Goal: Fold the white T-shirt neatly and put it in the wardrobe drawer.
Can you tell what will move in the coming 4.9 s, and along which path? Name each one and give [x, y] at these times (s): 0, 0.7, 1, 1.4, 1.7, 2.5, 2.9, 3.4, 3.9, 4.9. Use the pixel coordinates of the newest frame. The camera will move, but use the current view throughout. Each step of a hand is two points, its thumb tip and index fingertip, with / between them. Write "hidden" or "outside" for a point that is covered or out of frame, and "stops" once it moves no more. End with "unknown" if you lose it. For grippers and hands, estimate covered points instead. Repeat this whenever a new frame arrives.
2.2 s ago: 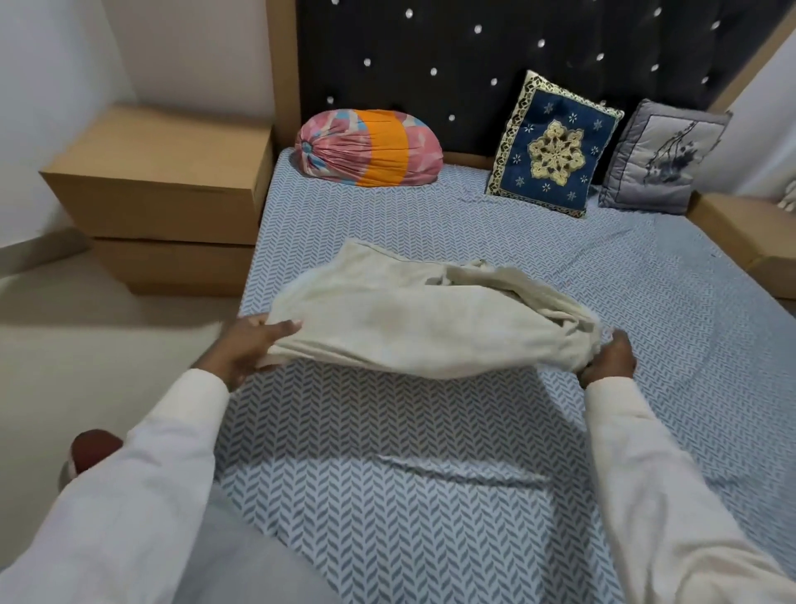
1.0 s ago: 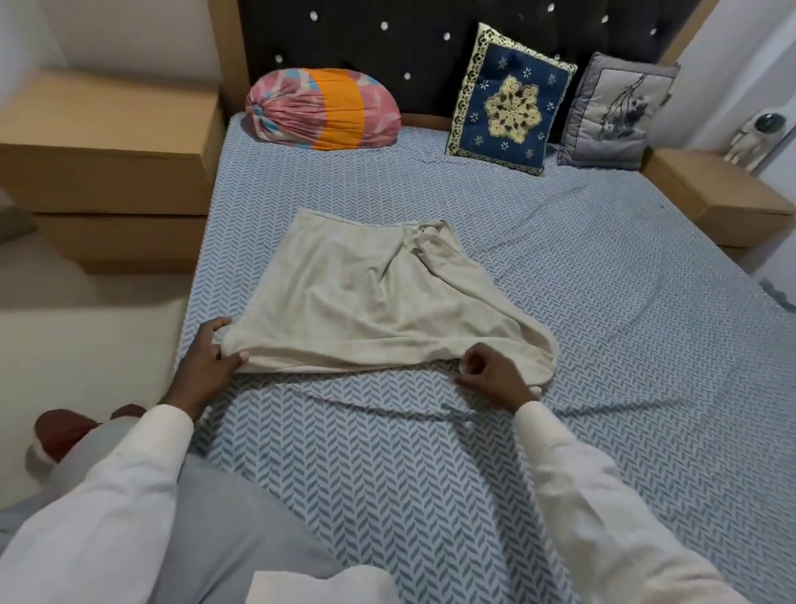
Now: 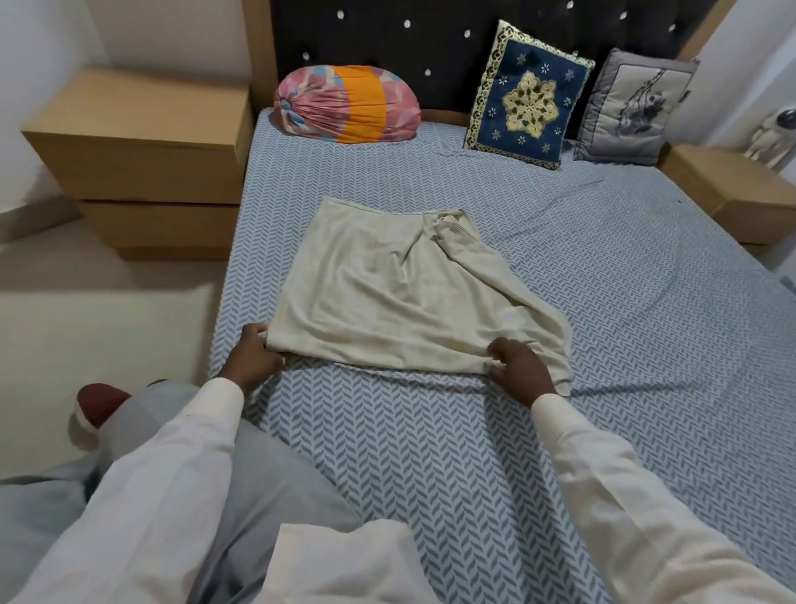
white T-shirt: [404, 296] [410, 284] [393, 267] [401, 296] [400, 280] [402, 278] [394, 276] [404, 20] [369, 167] [385, 340]
left hand: [281, 364]/[268, 332] [267, 305]/[258, 300] [229, 261]/[228, 264] [250, 351]/[257, 346] [253, 311]/[254, 314] [249, 319]/[253, 329] [260, 291]/[266, 296] outside [231, 190]/[235, 186] [245, 444]/[250, 422]
right hand: [491, 371]/[492, 360] [518, 367]/[519, 361] [533, 325]/[537, 326] [496, 378]/[510, 380] [498, 352]/[507, 357] [456, 359]/[465, 345] [478, 324]/[481, 330] outside [472, 194]/[472, 195] [500, 423]/[500, 409]

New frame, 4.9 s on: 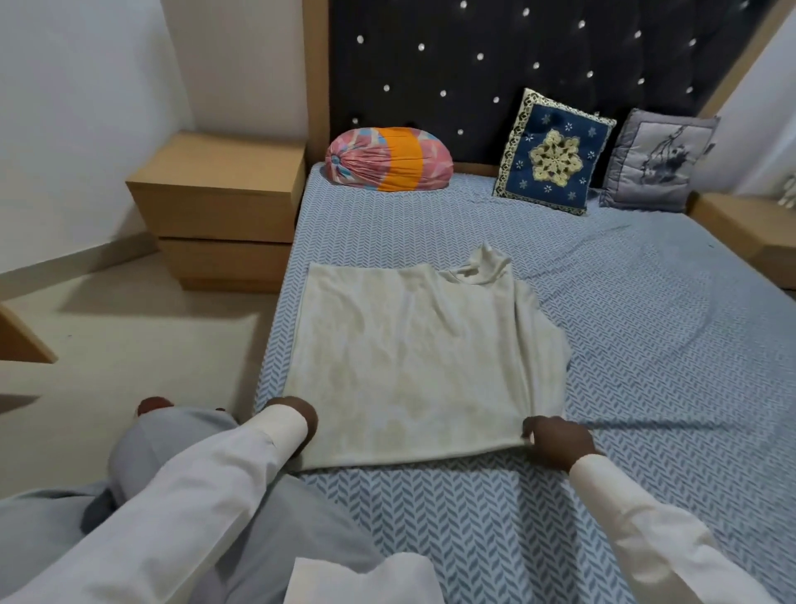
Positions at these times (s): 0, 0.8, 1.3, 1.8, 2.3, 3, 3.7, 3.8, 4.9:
white T-shirt: [420, 361] [411, 347] [411, 350] [427, 357] [431, 352] [435, 364] [433, 346] [433, 348] [435, 355]
left hand: [292, 448]/[296, 430] [394, 417]/[406, 366] [392, 417]/[404, 366] [387, 418]/[408, 363] [433, 385]/[407, 333] [414, 327]/[407, 298] [407, 324]/[392, 263] [407, 324]/[392, 262] [406, 319]/[416, 284]
right hand: [531, 449]/[530, 436] [558, 385]/[547, 382] [558, 387]/[553, 387] [654, 486]/[660, 495] [635, 426]/[634, 442] [591, 330]/[604, 349] [513, 267]/[517, 268] [520, 267]/[524, 267] [563, 327]/[575, 331]

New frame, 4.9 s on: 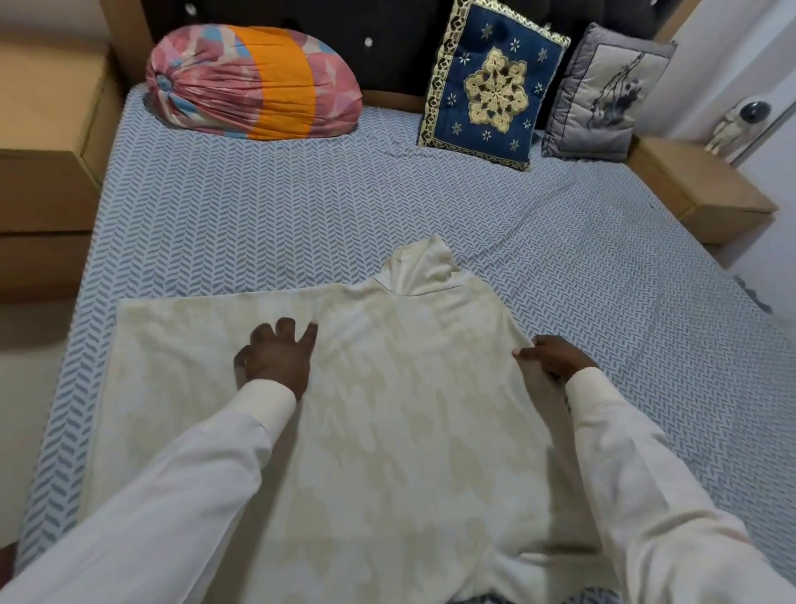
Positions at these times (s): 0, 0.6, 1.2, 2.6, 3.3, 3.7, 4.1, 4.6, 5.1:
white T-shirt: [348, 423] [342, 426] [356, 429] [347, 494] [344, 449] [343, 403] [344, 404] [339, 402] [333, 398]
left hand: [300, 378]/[312, 317] [294, 383]/[312, 319] [361, 468]/[374, 418] outside [91, 568]/[99, 567] [105, 475]/[93, 463] [94, 474]/[78, 449] [318, 514]/[312, 445] [314, 498]/[296, 428]
right hand: [515, 356]/[530, 359] [556, 351]/[556, 354] [560, 407]/[569, 418] outside/[466, 598] [457, 464]/[455, 465] [429, 399]/[427, 398] [418, 400]/[419, 387] [466, 467]/[470, 446] [542, 413]/[552, 412]

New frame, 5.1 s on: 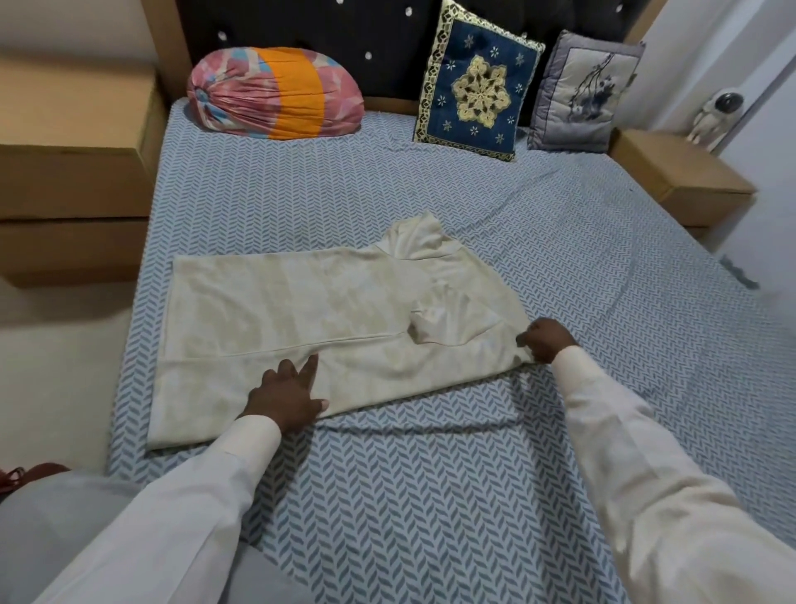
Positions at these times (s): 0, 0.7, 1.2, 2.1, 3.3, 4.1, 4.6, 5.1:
white T-shirt: [342, 330] [340, 328] [332, 335] [344, 346] [351, 351] [340, 354] stops
left hand: [328, 400]/[313, 352] [282, 376]/[266, 347] [226, 307]/[219, 290] [161, 334]/[179, 325] [309, 349]/[299, 323] [316, 353]/[305, 304] stops
right hand: [516, 346]/[525, 346] [426, 325]/[427, 320] [388, 271]/[385, 239] [413, 312]/[414, 304] [476, 281]/[494, 281] [488, 293]/[494, 300] [457, 296]/[462, 293] [474, 294]/[497, 282]

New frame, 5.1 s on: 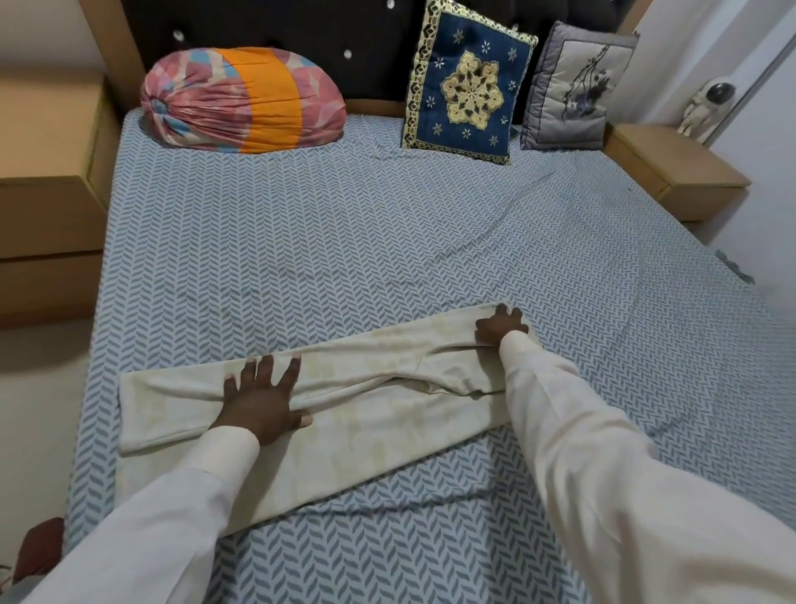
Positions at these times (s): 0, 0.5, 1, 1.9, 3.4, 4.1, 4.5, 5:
white T-shirt: [336, 411] [341, 415] [367, 408] [386, 406] [308, 440] [361, 414] [373, 412] [376, 413]
left hand: [313, 412]/[295, 352] [267, 429]/[236, 399] [165, 506]/[106, 508] [225, 517]/[225, 482] [115, 568]/[84, 540] [292, 516]/[283, 458] [297, 518]/[291, 472] [288, 517]/[288, 484]
right hand: [483, 323]/[505, 306] [493, 365]/[500, 355] [252, 408]/[260, 401] [232, 408]/[245, 399] [145, 430]/[152, 377] [435, 393]/[428, 347] [441, 409]/[447, 365] [467, 429]/[477, 378]

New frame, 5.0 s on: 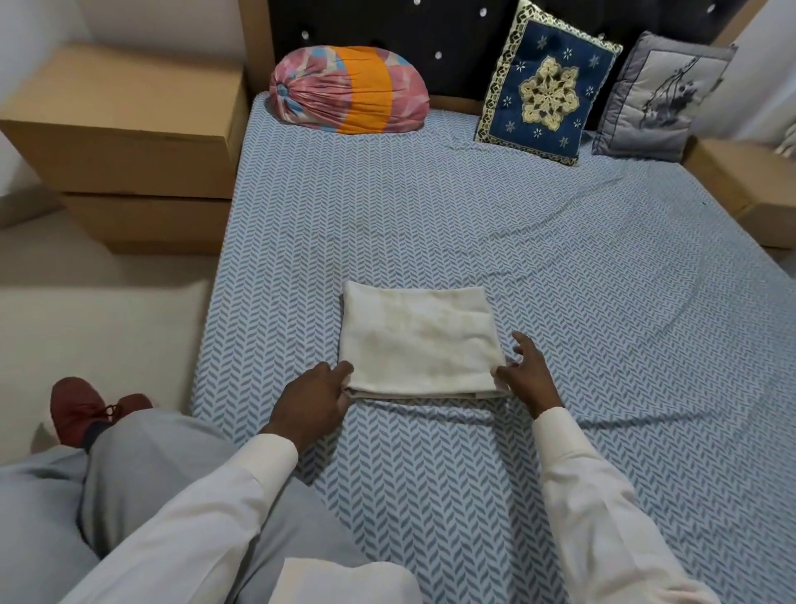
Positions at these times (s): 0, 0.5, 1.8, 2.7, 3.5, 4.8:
white T-shirt: [420, 341] [420, 342] [422, 337] [320, 336] [339, 336] [333, 334]
left hand: [345, 396]/[346, 376] [359, 399]/[360, 368] [359, 394]/[367, 364] [234, 360]/[230, 358] [343, 356]/[335, 321] [405, 416]/[417, 379]
right hand: [495, 373]/[511, 334] [480, 330]/[485, 314] [351, 327]/[344, 322] [265, 263]/[268, 244] [419, 304]/[405, 288] [434, 308]/[407, 301]

